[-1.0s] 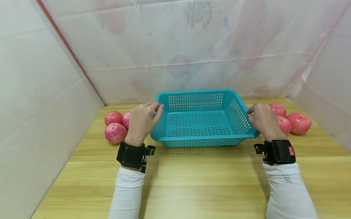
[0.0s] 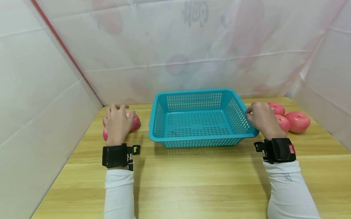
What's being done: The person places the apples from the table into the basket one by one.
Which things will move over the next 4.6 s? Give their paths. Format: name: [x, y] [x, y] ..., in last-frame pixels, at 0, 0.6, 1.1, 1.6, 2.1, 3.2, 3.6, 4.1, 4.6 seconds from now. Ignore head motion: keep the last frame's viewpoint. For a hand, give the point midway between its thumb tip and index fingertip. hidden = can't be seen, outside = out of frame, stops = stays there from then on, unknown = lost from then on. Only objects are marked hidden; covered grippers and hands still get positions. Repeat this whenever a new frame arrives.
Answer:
mottled pink apple: [111, 133] [111, 133] [117, 133] [117, 133] [117, 133] [131, 102] [142, 91] [157, 88] [165, 90]
left hand: [132, 110] [120, 119] [117, 126] [117, 129] [117, 129] [134, 99] [146, 87] [163, 85] [171, 86]

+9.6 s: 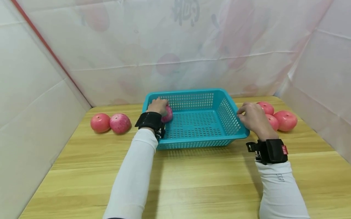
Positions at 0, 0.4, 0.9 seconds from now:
left hand: [169, 108] [168, 107] [171, 100]

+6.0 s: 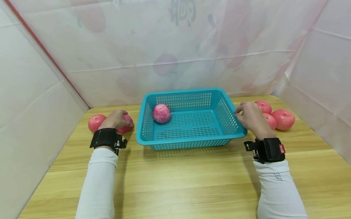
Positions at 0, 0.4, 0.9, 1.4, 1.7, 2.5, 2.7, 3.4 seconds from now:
mottled pink apple: [123, 123] [123, 123] [122, 113] [125, 106] [127, 103] [132, 98] [136, 97] [147, 95]
left hand: [130, 120] [129, 118] [126, 109] [129, 102] [130, 99] [135, 94] [139, 92] [151, 90]

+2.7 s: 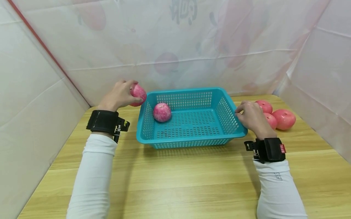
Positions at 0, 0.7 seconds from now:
mottled pink apple: [137, 96] [147, 93]
left hand: [140, 91] [152, 89]

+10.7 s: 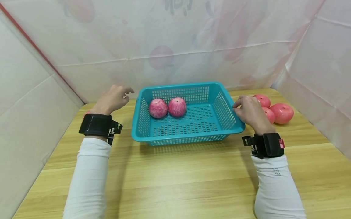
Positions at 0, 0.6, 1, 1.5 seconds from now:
left hand: [131, 95] [124, 98] [119, 99] [112, 99]

